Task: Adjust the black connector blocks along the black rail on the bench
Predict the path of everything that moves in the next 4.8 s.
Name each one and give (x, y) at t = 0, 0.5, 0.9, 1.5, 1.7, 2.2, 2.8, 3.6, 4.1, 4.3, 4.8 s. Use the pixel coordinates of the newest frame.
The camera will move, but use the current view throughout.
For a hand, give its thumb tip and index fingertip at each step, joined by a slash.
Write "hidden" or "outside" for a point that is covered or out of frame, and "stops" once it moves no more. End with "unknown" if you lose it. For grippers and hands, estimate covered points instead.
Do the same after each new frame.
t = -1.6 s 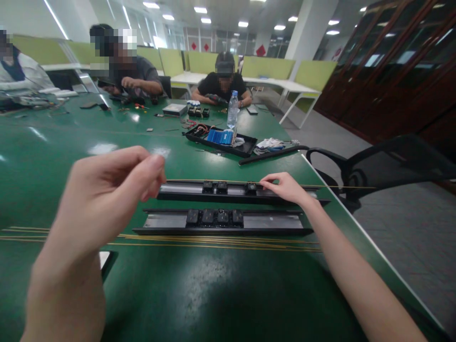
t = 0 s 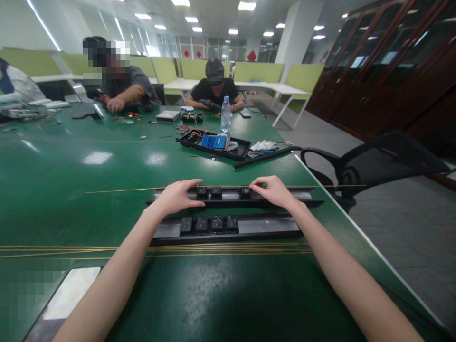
right hand: (251, 186)/(251, 190) (262, 187)/(259, 190) (281, 188)/(280, 190) (307, 188)/(306, 188) (313, 186)/(312, 186) (304, 175)/(303, 175) (252, 186)/(247, 182) (251, 187)/(250, 190) stops

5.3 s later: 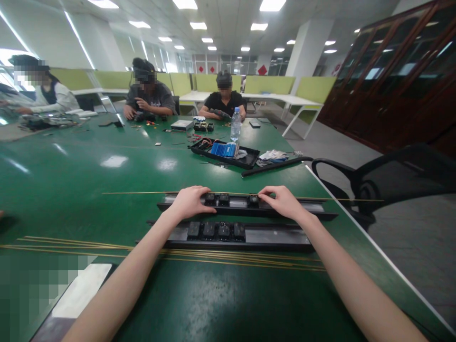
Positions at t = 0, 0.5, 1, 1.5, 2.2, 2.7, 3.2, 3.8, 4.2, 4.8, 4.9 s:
right hand: (261, 195)/(259, 200) (261, 195)/(259, 199) (266, 196)/(263, 198) (291, 198)/(290, 201) (325, 201)/(324, 201) (326, 187)/(322, 187) (265, 197)/(261, 198) (261, 195)/(259, 197) stops

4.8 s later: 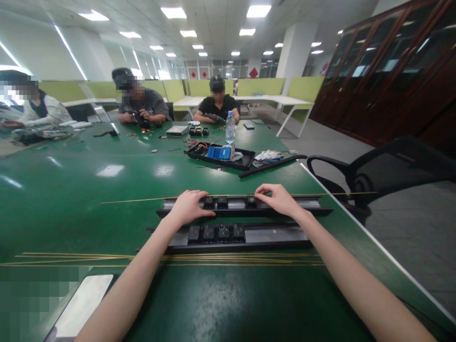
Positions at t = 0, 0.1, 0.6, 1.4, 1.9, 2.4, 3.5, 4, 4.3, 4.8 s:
right hand: (256, 195)/(256, 197) (256, 195)/(257, 197) (260, 196)/(260, 199) (275, 196)/(273, 199) (294, 197)/(293, 199) (315, 195)/(313, 197) (260, 195)/(256, 196) stops

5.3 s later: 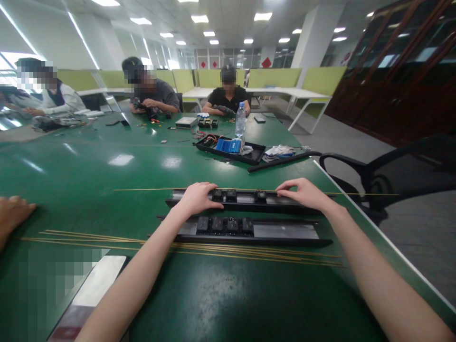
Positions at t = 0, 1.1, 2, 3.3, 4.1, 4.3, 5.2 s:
right hand: (279, 192)/(277, 194) (330, 187)/(329, 191) (269, 191)/(264, 192) (291, 193)/(290, 194) (325, 194)/(325, 196) (334, 195)/(333, 196) (273, 191)/(267, 190)

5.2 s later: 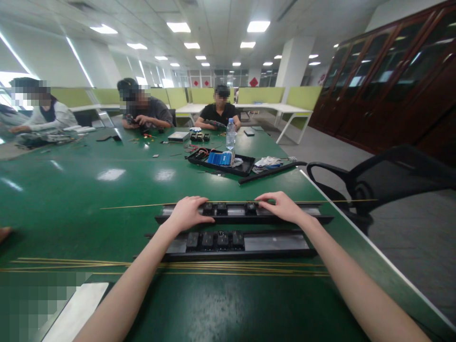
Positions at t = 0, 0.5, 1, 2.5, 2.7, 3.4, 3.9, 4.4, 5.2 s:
right hand: (261, 203)/(256, 202) (258, 202)/(256, 204) (257, 202)/(257, 204) (258, 203)/(257, 204) (258, 202)/(256, 204) (288, 203)/(289, 204) (323, 201)/(318, 202) (292, 193)/(288, 194) (259, 202)/(256, 204)

